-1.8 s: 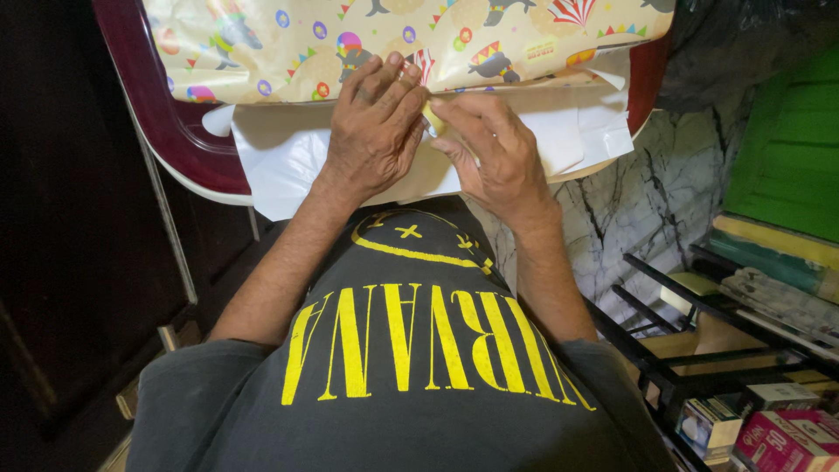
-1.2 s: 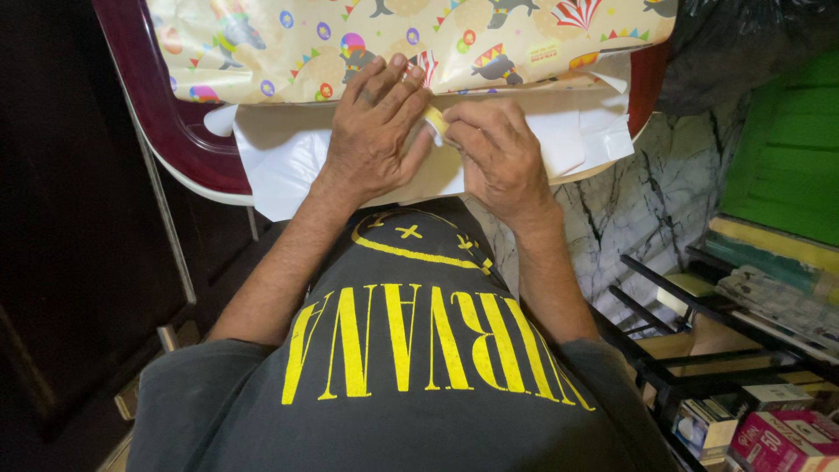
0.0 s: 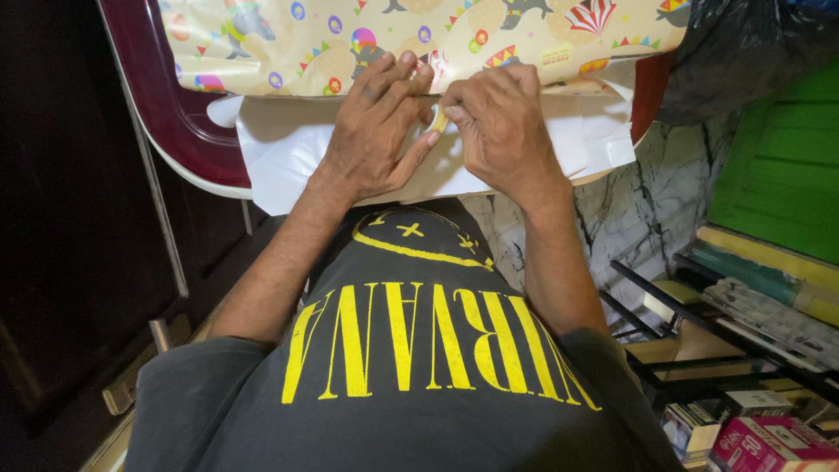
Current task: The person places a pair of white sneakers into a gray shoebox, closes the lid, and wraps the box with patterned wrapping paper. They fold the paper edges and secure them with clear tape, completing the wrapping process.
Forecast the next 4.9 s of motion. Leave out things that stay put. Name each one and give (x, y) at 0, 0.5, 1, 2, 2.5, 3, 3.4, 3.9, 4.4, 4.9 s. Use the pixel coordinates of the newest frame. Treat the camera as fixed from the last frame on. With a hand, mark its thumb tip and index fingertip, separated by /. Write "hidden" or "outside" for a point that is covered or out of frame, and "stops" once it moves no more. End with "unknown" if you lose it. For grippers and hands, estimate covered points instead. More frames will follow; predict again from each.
small roll of clear tape: (437, 121) (432, 124) (431, 120) (429, 115) (424, 113) (419, 107) (415, 107) (507, 143) (508, 136) (508, 136)
box in circus-patterned wrapping paper: (419, 37) (422, 37) (414, 36) (415, 36) (398, 39) (391, 40) (388, 40) (381, 42) stops
left hand: (435, 133)/(423, 112) (429, 135)/(415, 119) (432, 132)/(415, 121) (428, 130)/(413, 125) (420, 127)/(412, 116) (417, 125)/(411, 114) (414, 119)/(410, 109) (495, 161)/(497, 144) (501, 153)/(513, 110) (502, 150)/(509, 114)
right hand: (451, 104)/(452, 106) (457, 118)/(450, 106) (451, 111)/(449, 103) (486, 114)/(493, 59) (516, 99)/(527, 82) (524, 101)/(544, 73) (526, 101)/(542, 85) (529, 98)/(541, 92) (522, 108)/(536, 92) (524, 134)/(531, 105)

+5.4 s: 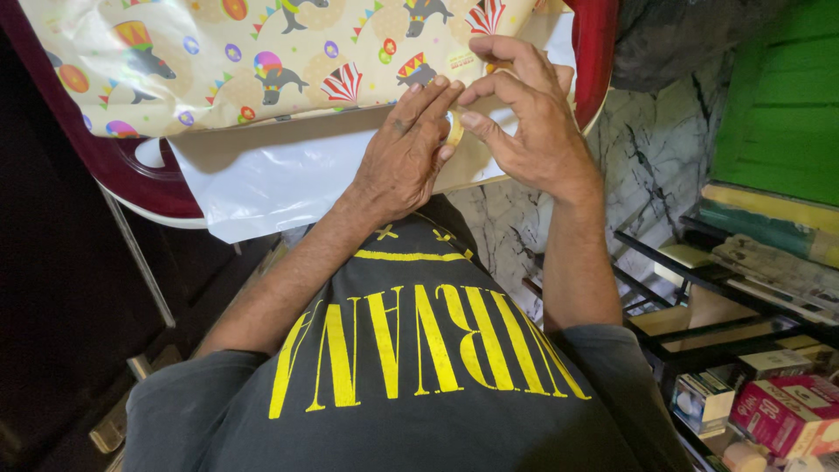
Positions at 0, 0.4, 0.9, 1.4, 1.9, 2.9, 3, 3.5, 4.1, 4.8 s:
right hand: (462, 123)/(468, 102) (463, 119)/(478, 111) (471, 103)/(482, 93) (471, 102)/(469, 85) (470, 98)/(473, 89) (499, 45)/(493, 39) (498, 39)/(502, 23) (497, 68)/(509, 46) (507, 79)/(601, 12) (481, 92)/(475, 78)

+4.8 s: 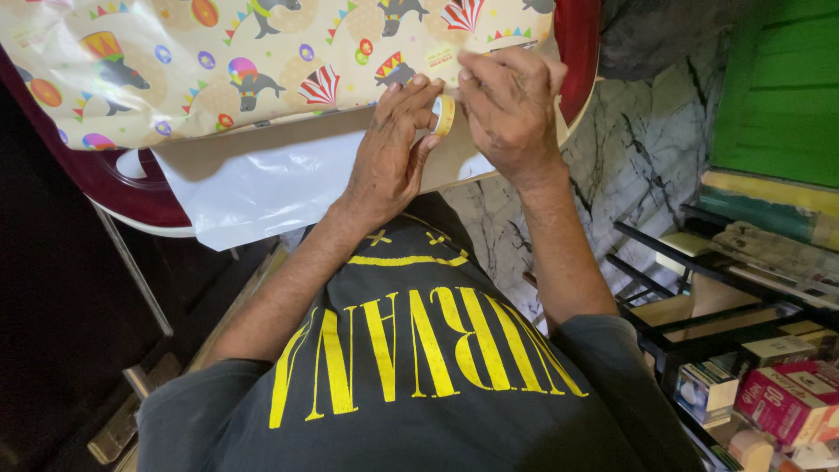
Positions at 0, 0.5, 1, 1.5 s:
right hand: (469, 91)/(461, 77) (467, 94)/(457, 61) (458, 96)/(453, 77) (452, 93)/(451, 74)

